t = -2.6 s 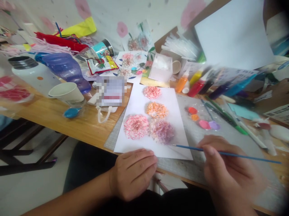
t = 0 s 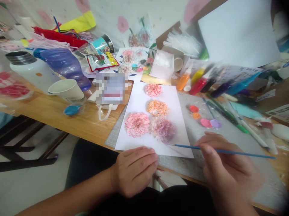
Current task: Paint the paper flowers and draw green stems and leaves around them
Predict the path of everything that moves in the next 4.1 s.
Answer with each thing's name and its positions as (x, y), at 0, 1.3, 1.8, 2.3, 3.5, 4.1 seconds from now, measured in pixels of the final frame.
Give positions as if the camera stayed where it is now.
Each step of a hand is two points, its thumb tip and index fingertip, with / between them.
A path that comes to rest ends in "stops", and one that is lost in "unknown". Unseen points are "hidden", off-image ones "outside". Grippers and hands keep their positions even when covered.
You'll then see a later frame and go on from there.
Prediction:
blue thin paintbrush: (223, 151) (270, 135) (272, 137) (236, 154) (223, 152) (224, 152)
left hand: (151, 171)/(158, 165) (153, 170)/(163, 164) (156, 179)/(169, 173) (150, 177)/(161, 170) (152, 175)/(159, 170) (152, 176)/(159, 170)
right hand: (200, 147)/(202, 151) (266, 131)/(256, 131) (261, 133)/(258, 133) (222, 150)/(220, 149) (204, 150)/(204, 147) (207, 148)/(205, 150)

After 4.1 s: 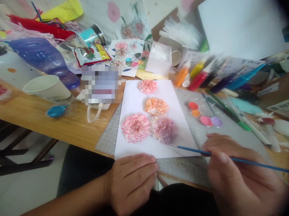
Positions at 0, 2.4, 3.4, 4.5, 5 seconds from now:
blue thin paintbrush: (230, 158) outside (230, 154) (218, 148) (219, 145)
left hand: (148, 182)/(156, 176) (145, 177)/(155, 174) (150, 184)/(156, 176) stops
right hand: (209, 153)/(208, 155) outside (208, 146)/(207, 148) (200, 143)/(199, 141) (198, 140)/(197, 138)

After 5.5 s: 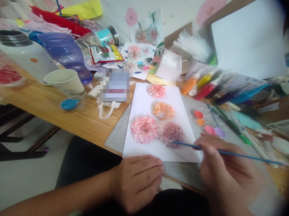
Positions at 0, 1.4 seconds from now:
blue thin paintbrush: (226, 152) (217, 129)
right hand: (204, 146)/(201, 146) (196, 124)/(198, 125)

